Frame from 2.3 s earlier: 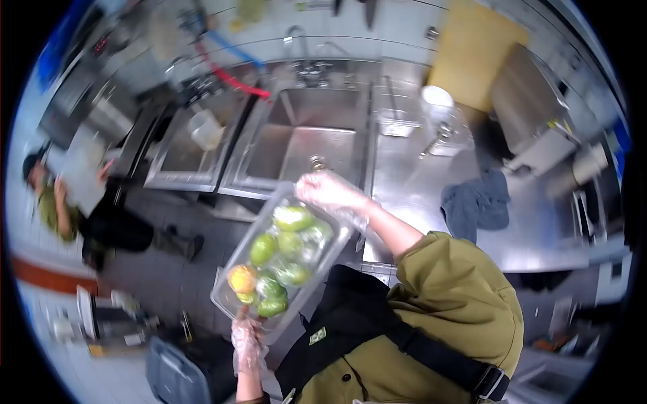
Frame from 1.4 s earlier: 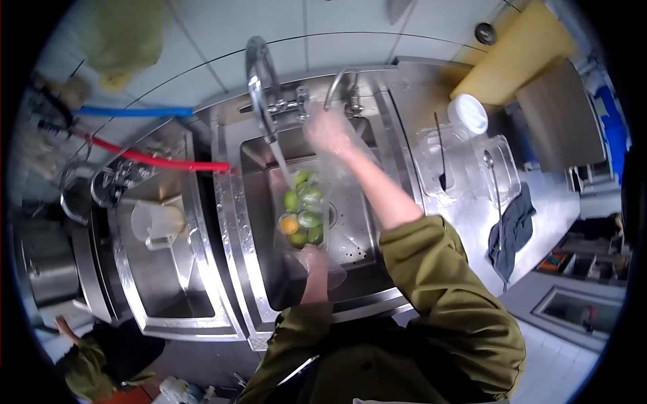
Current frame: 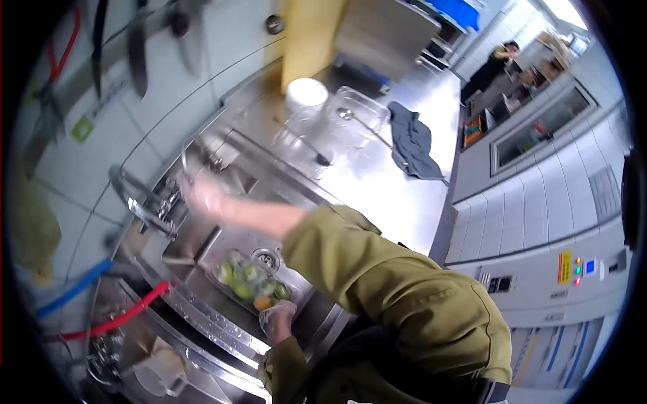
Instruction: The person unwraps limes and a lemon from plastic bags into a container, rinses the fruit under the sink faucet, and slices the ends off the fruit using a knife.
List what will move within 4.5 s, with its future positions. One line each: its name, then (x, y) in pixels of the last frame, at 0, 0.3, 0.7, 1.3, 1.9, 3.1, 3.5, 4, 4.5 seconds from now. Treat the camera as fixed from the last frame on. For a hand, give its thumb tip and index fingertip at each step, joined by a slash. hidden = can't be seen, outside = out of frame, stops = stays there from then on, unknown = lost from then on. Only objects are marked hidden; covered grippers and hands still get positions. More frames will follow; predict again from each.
long clear fruit container: (249, 281) (250, 305) stops
clear container with metal ladle: (355, 119) (355, 119) (353, 118) (441, 101) (424, 69) (420, 75) stops
clear container with black spoon: (311, 146) (311, 146) (314, 161) (436, 119) (417, 92) stops
round white lidded tub: (306, 97) (306, 97) (306, 97) (306, 97) (306, 97) (436, 61) (393, 67) stops
left hand: (293, 315)/(292, 317) (294, 236)/(294, 239) (304, 179)/(285, 176) (442, 132)/(426, 122) (428, 98)/(422, 100) (445, 62)/(440, 62) (408, 69)/(401, 68) (462, 129)/(454, 130) (464, 307)/(461, 310)
right hand: (190, 197)/(188, 193) (405, 144)/(403, 148) (381, 134)/(379, 131) (455, 111)/(456, 113) (452, 68)/(449, 72) (455, 85)/(453, 85) (442, 97)/(438, 101) (430, 133)/(417, 127) (420, 146)/(418, 146)

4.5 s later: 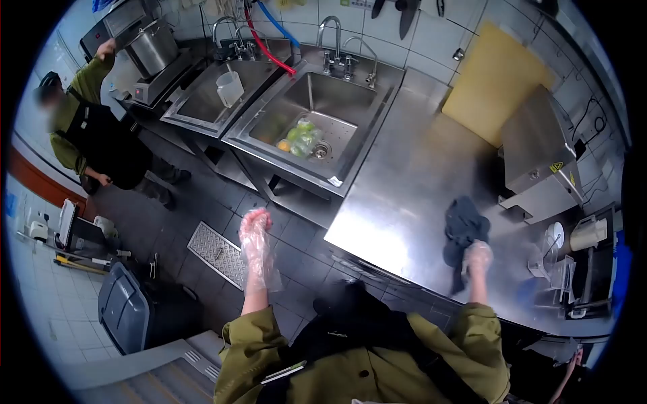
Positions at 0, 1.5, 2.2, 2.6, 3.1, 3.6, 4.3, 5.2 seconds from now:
clear plastic bag: hidden (304, 128) (292, 131) (295, 132) (295, 123) (298, 129) (299, 127) (291, 127)
left hand: (267, 214)/(266, 211) (278, 118)/(280, 120) (296, 131)/(297, 133) (297, 144)/(296, 142) (293, 123)/(296, 128) (288, 123)/(292, 129) (291, 129)/(290, 131) (289, 124)/(292, 130)
right hand: (474, 247)/(474, 248) (293, 137)/(297, 127) (303, 136)/(304, 138) (298, 124)/(297, 128) (293, 129)/(295, 134) (309, 144)/(312, 147) (295, 135)/(295, 139) (291, 126)/(292, 129)

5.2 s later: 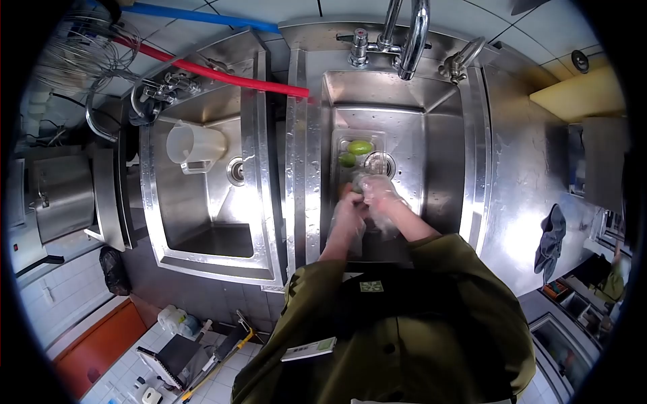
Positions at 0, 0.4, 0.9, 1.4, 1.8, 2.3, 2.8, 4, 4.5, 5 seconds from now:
clear plastic bag: (358, 188) (364, 181) (368, 176) (366, 189) (362, 185) (370, 184) (370, 181) (356, 166) (356, 172) (371, 197)
left hand: (358, 192)/(355, 184) (362, 198)/(358, 191) (342, 188)/(342, 180) (362, 203)/(360, 208) (352, 195)/(353, 200) (351, 182)/(361, 182) (357, 178)/(361, 179) (355, 200)/(355, 201) (340, 190)/(335, 183) (379, 194)/(368, 182)
right hand: (358, 189)/(361, 190) (368, 190)/(370, 190) (363, 202)/(367, 206) (368, 173)/(375, 175) (372, 182)/(374, 184) (361, 211)/(361, 210) (397, 197)/(398, 195) (378, 176)/(379, 175) (359, 194)/(351, 190) (384, 188)/(376, 190)

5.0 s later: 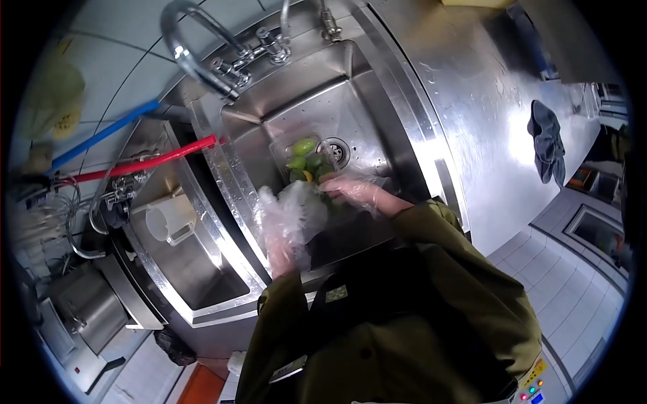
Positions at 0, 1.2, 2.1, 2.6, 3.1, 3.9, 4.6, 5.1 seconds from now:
clear plastic bag: (293, 210) (337, 210) (364, 180) (365, 177) (373, 189) stops
green lime: hidden (301, 200) (328, 195) (316, 203) (317, 192) (290, 181) (289, 179) (292, 206)
left hand: (306, 199)/(293, 192) (291, 196)/(306, 185) (314, 190)/(331, 184) (299, 192)/(311, 186) (301, 184)/(302, 179) (301, 176)/(290, 170) (297, 175)/(284, 165) (265, 189)/(282, 178)
right hand: (323, 184)/(320, 186) (302, 188)/(302, 190) (363, 147)/(368, 150) (376, 141)/(382, 143) (331, 195)/(335, 195) (315, 177)/(324, 173) (305, 192)/(314, 194) (312, 184)/(314, 179)

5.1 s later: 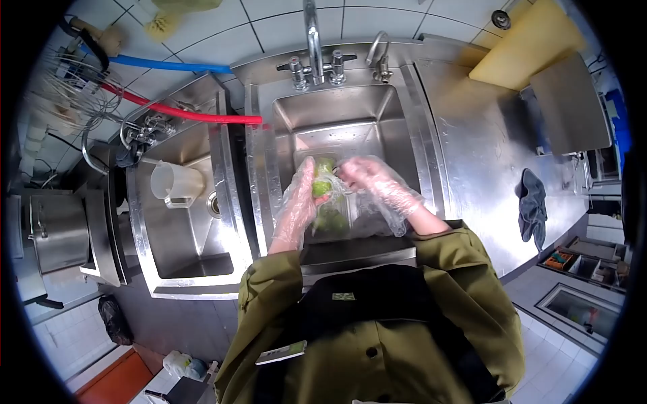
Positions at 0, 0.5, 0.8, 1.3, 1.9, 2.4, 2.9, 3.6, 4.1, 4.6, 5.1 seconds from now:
green lime: (320, 187) (332, 186) (332, 185) (317, 204) (314, 207) hidden hidden hidden hidden hidden hidden
green lime: hidden hidden hidden hidden hidden (332, 193) (345, 178) (383, 188) (395, 196) (380, 193) (327, 215)
left hand: (307, 161)/(318, 164) (329, 179)/(329, 168) (321, 169)/(327, 168) (316, 200)/(320, 192) (317, 213)/(316, 210) (319, 185)/(330, 181) (350, 183)/(341, 170) (377, 174)/(379, 173) (402, 189)/(402, 188) (372, 179)/(378, 182) (317, 207)/(329, 207)
right hand: (347, 170)/(345, 171) (348, 171)/(353, 170) (347, 187)/(345, 194) (388, 200)/(391, 200) (335, 223)/(333, 221) (342, 179)/(337, 173) (358, 193)/(361, 189) (393, 188)/(400, 193) (413, 182)/(419, 181) (414, 181)/(421, 185) (356, 223)/(349, 210)

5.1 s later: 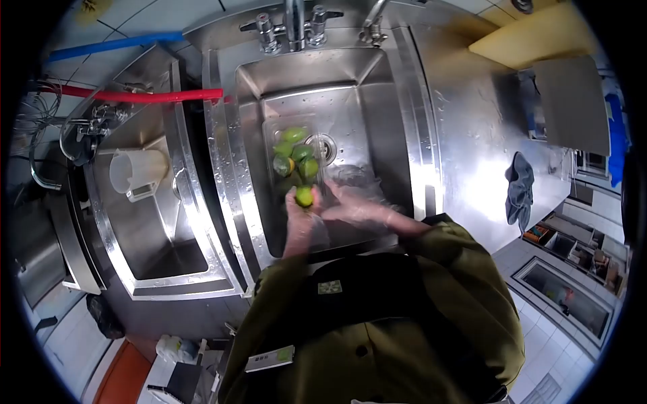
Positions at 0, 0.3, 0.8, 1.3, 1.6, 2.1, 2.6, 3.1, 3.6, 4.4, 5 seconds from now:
green lime: (283, 165) (283, 165) (284, 161) (288, 159) (286, 166) (312, 180) (326, 167) (339, 177) (328, 177) (293, 186) hidden
left hand: (292, 187)/(306, 185) (307, 199)/(306, 200) (280, 184)/(282, 179) (303, 166)/(282, 151) (294, 160)/(283, 154) (299, 170)/(302, 159) (328, 177)/(326, 150) (358, 191)/(348, 172) (344, 176)/(344, 170) (303, 190)/(299, 178) (298, 156)/(311, 154)
right hand: (338, 210)/(330, 194) (351, 192)/(350, 191) (280, 166)/(285, 161) (304, 167)/(308, 164) (320, 156)/(323, 155) (314, 165)/(320, 165) (375, 175)/(365, 181) (354, 171)/(355, 168) (350, 176)/(343, 176) (363, 186)/(363, 176) (326, 180)/(329, 157)

